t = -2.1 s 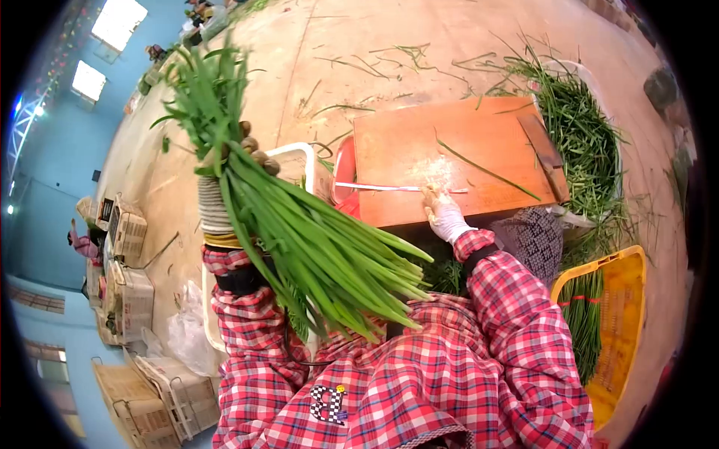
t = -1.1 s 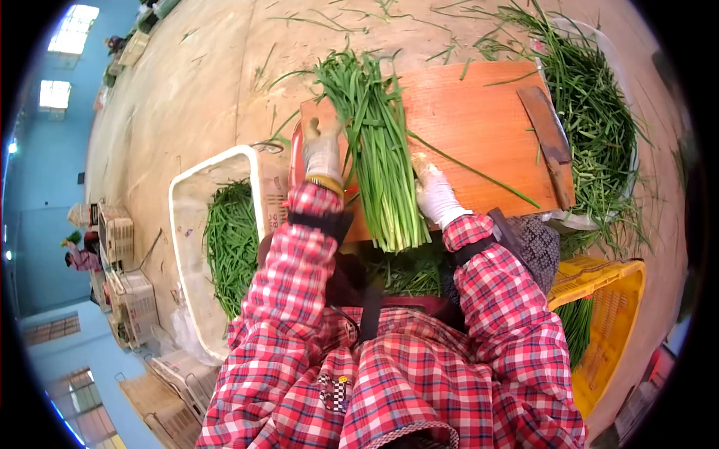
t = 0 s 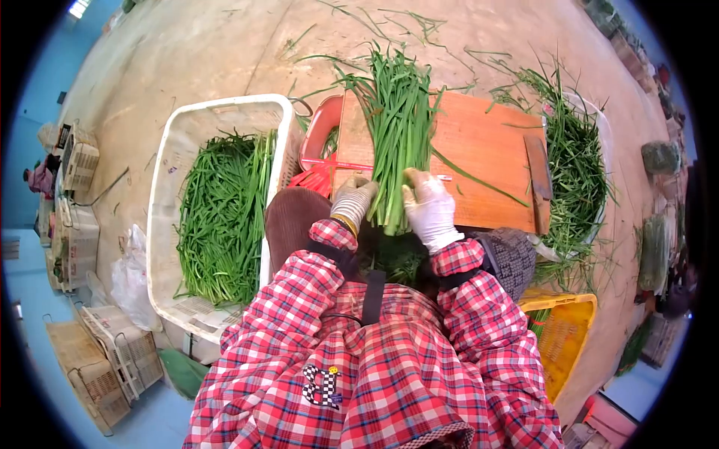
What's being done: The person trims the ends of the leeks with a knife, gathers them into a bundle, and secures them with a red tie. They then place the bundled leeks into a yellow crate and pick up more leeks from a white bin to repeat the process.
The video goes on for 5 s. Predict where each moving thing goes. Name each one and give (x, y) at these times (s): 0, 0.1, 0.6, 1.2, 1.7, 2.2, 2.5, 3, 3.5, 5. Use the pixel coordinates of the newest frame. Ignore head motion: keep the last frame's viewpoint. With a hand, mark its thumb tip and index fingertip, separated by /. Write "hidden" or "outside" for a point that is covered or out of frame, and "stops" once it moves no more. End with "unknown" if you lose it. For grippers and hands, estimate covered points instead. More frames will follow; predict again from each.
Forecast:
bunch of green leeks: (398, 135) (398, 134) (402, 131) (399, 129) (404, 130) (402, 130) (399, 129) (406, 138) (403, 144) (385, 143)
left hand: (373, 179)/(368, 179) (375, 179)/(371, 180) (392, 189)/(387, 193) (391, 190)/(391, 195) (389, 188)/(392, 193) (384, 191)/(393, 189) (400, 181)/(397, 189) (395, 195)/(389, 186) (378, 188)/(374, 187) (363, 176)/(359, 173)
right hand: (408, 186)/(412, 170) (406, 187)/(406, 175) (408, 187)/(404, 181) (397, 177)/(412, 168) (398, 190)/(404, 185) (408, 189)/(413, 183) (402, 199)/(398, 194) (526, 218)/(521, 211) (458, 195)/(461, 194) (448, 199)/(451, 197)

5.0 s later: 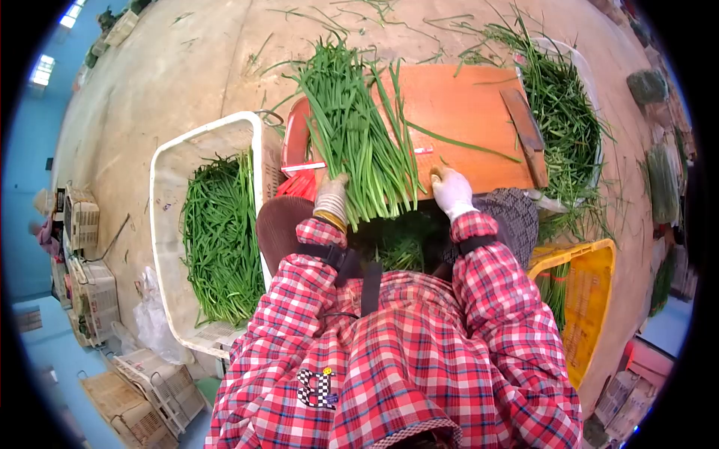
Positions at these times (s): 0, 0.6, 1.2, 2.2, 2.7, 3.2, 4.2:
bunch of green leeks: (356, 132) (347, 130) (349, 128) (353, 116) (349, 112) (348, 107) (343, 104)
left hand: (341, 171)/(338, 169) (336, 169)/(340, 167) (341, 168)/(348, 165) (377, 180)/(336, 155) (377, 181)/(336, 158) (379, 185)/(338, 156) (380, 184)/(349, 156)
right hand: (431, 174)/(433, 171) (375, 160)/(375, 145) (386, 130)/(388, 129) (417, 149)/(416, 138) (437, 157)/(435, 151) (545, 93)/(543, 93) (405, 29)/(409, 36)

